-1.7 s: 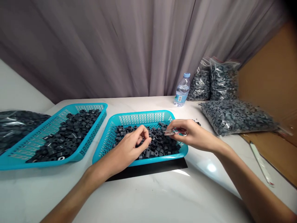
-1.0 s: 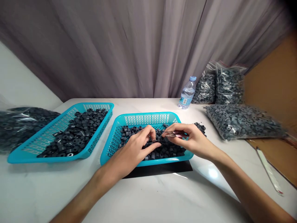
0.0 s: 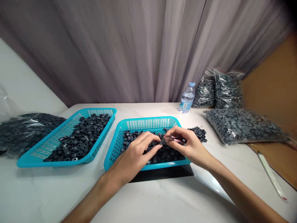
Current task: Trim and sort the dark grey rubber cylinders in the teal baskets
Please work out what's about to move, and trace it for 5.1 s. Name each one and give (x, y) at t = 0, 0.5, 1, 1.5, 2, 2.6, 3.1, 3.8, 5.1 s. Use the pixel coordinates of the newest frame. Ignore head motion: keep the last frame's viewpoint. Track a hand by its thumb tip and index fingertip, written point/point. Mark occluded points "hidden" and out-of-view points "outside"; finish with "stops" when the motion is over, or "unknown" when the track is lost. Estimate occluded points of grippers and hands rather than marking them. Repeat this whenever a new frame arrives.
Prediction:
small thread snips: (174, 140) (174, 138) (172, 140) (176, 134) hidden hidden hidden hidden (172, 136)
handful of dark grey rubber cylinders: (162, 141) (153, 143) (152, 148) hidden hidden hidden hidden hidden hidden
left hand: (160, 146)/(161, 146) (157, 141)/(156, 142) (155, 134)/(161, 145) (135, 122)/(130, 134) (95, 124)/(93, 124) (127, 138)/(124, 140) (126, 134)/(124, 137) (127, 137)/(122, 140) (157, 143)/(160, 143)

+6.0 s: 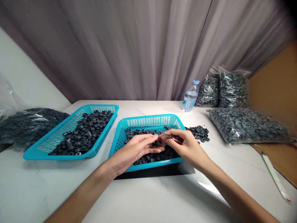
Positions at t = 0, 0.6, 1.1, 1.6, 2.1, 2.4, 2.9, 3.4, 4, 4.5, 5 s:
small thread snips: (173, 138) (186, 129) (182, 130) (182, 129) (181, 130) (181, 131) (182, 130) stops
handful of dark grey rubber cylinders: hidden hidden hidden hidden hidden hidden (136, 129) (137, 133) (141, 140) (146, 139) (145, 146)
left hand: (159, 135)/(166, 140) (139, 126)/(139, 128) (90, 115)/(91, 115) (134, 131)/(136, 129) (136, 131)/(132, 130) (142, 127)/(140, 131) (139, 123)/(140, 126) (150, 132)/(149, 135) (148, 133)/(153, 136) (153, 141)/(155, 138) (151, 134)/(157, 140)
right hand: (163, 138)/(160, 142) (180, 130)/(178, 131) (179, 131)/(177, 133) (179, 131)/(177, 132) (179, 131)/(178, 133) (179, 131)/(178, 134) (179, 130)/(178, 132) stops

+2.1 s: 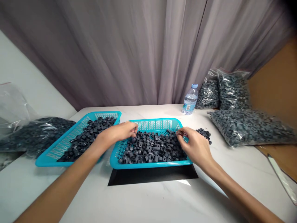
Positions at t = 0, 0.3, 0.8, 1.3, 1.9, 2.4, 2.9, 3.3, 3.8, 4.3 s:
small thread snips: (183, 134) (183, 134) (184, 133) (185, 132) (185, 131) (186, 132) (185, 132) (169, 147) stops
handful of dark grey rubber cylinders: hidden hidden (138, 134) (139, 138) (144, 144) (148, 144) (147, 150) (151, 151) (156, 146) (157, 147)
left hand: (138, 136)/(135, 135) (144, 132)/(142, 136) (141, 128)/(142, 131) (151, 137)/(151, 139) (150, 138)/(155, 141) (155, 145)/(157, 142) (153, 139)/(159, 144) (155, 137)/(163, 143) (161, 153)/(165, 143) (161, 150)/(166, 143)
right hand: (180, 134)/(179, 137) (180, 135)/(179, 137) (181, 134)/(179, 135) (180, 133)/(179, 135) (181, 132)/(181, 135) (181, 133)/(181, 135) (180, 132)/(180, 134) (162, 148)/(159, 146) (168, 148)/(164, 149) (167, 148)/(165, 149)

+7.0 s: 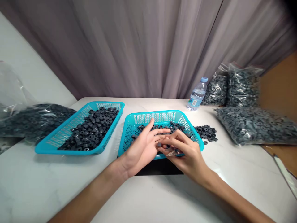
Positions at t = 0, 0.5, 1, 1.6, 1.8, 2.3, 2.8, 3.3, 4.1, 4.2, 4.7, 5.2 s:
small thread snips: (174, 152) (178, 148) (186, 149) (189, 148) (192, 146) (197, 130) (209, 122) (208, 122) (195, 124) (195, 124) (195, 126) (196, 127)
dark grey rubber cylinder: (159, 145) (168, 137) (169, 137) (170, 137) (170, 139) (171, 140) (170, 140) (137, 112) hidden hidden hidden hidden
left hand: (157, 119)/(172, 130) (171, 138)/(171, 135) (171, 139)/(172, 134) (171, 137)/(173, 135) (172, 140)/(174, 136) (172, 142)/(173, 138) (171, 140)/(173, 136) (138, 113)/(138, 110) (152, 152)/(145, 148) (153, 150)/(148, 145) (152, 144)/(146, 144) (148, 141)/(144, 144)
right hand: (165, 149)/(160, 144) (176, 140)/(170, 136) (174, 143)/(173, 139) (175, 142)/(175, 139) (178, 141)/(175, 136) (189, 126)/(189, 134) (205, 124)/(209, 130) (202, 123)/(206, 127) (191, 126)/(192, 126) stops

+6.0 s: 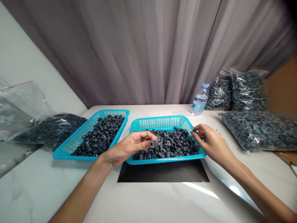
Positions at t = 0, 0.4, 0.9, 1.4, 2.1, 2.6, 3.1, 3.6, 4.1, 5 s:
teal plastic basket of rubber cylinders: (165, 139) (165, 139) (165, 139) (165, 139) (165, 139) (165, 139) (165, 139) (165, 139) (165, 139) (164, 133)
pair of dark grey rubber cylinders: (153, 144) (130, 127) (155, 147) hidden hidden hidden hidden hidden hidden hidden
left hand: (156, 143)/(156, 144) (135, 129)/(136, 130) (156, 146)/(155, 146) (133, 131)/(130, 134) (167, 154)/(156, 132) (164, 139)/(164, 133) (165, 138)/(159, 137) (153, 132)/(154, 128) (174, 141)/(176, 129) (147, 124)/(137, 119)

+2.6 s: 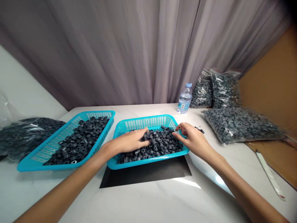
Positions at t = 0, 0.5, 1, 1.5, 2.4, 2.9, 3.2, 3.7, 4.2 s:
teal plastic basket of rubber cylinders: (148, 141) (148, 141) (148, 141) (148, 141) (148, 135) (146, 132) stops
small thread snips: (181, 130) (181, 130) (183, 129) (183, 129) (183, 128) (187, 124) (185, 126) (186, 126) (188, 125)
left hand: (150, 141)/(150, 135) (149, 140)/(145, 139) (139, 135)/(141, 130) (159, 142)/(162, 130) (132, 127)/(122, 122) (119, 129)/(116, 133) (121, 130)/(116, 134) (119, 129)/(116, 135) (118, 129)/(116, 134)
right hand: (174, 133)/(178, 132) (175, 133)/(178, 132) (177, 133)/(177, 131) (177, 132)/(177, 131) (177, 127)/(180, 131) (178, 124)/(185, 132) (178, 124)/(184, 132) (177, 125)/(184, 133) (179, 123)/(184, 131)

